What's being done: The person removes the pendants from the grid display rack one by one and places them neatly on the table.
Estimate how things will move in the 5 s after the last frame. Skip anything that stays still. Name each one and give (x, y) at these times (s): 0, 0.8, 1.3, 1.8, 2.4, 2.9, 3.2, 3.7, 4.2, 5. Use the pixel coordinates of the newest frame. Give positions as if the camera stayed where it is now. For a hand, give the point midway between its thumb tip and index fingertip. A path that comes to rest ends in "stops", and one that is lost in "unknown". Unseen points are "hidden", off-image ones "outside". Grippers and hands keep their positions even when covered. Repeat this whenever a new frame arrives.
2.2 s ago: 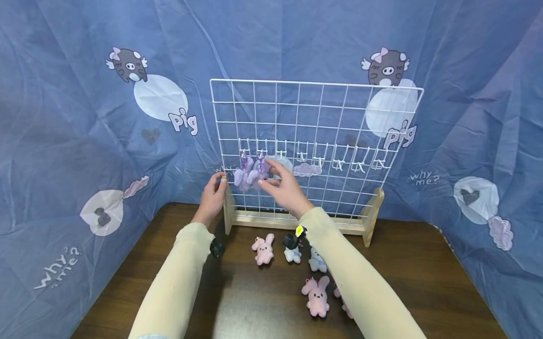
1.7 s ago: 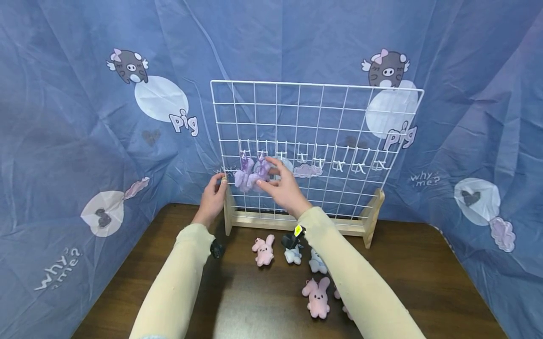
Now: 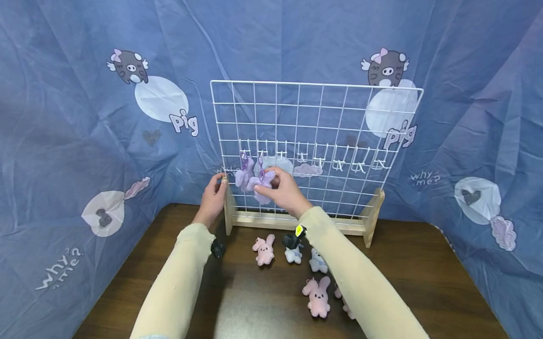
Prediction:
purple plush bunny pendant: (263, 189) (261, 190) (260, 192) (266, 201) (274, 220) (280, 239) (283, 249) (288, 264) (287, 280) (285, 291)
right hand: (256, 180) (258, 180) (257, 182) (264, 189) (272, 205) (279, 222) (283, 230) (286, 244) (287, 258) (287, 270)

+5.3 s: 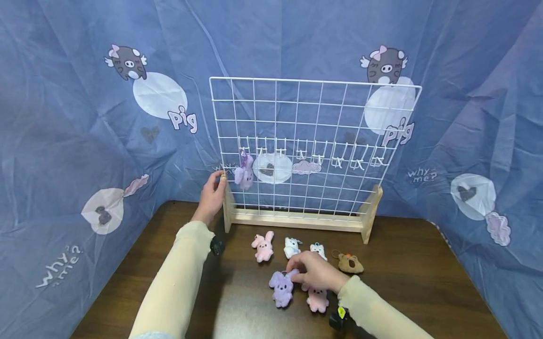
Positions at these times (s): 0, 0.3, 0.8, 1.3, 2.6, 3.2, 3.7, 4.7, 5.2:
right hand: (285, 271) (284, 273) (282, 274) (280, 273) (282, 230) (271, 186) (260, 173) (248, 167) (245, 165)

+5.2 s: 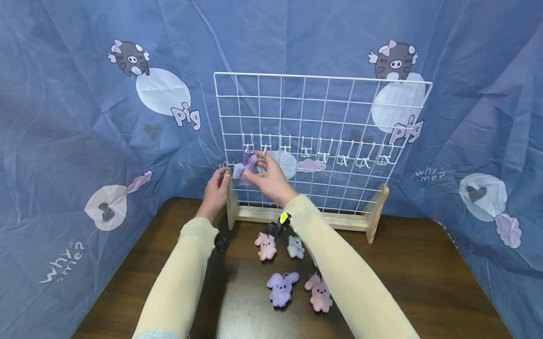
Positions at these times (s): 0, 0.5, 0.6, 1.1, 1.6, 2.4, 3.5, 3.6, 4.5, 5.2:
purple plush bunny pendant: (244, 170) (242, 172) (242, 172) (239, 180) (234, 180) (234, 193) (245, 230) (247, 232) (248, 268) (244, 284)
right hand: (248, 162) (245, 164) (244, 164) (243, 167) (238, 166) (240, 178) (251, 213) (251, 215) (251, 247) (250, 263)

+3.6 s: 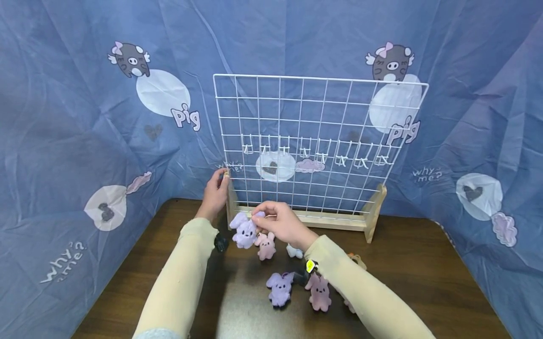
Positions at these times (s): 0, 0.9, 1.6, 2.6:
purple plush bunny pendant: (246, 232) (247, 268) (243, 284) (247, 282)
right hand: (251, 215) (251, 247) (249, 263) (257, 255)

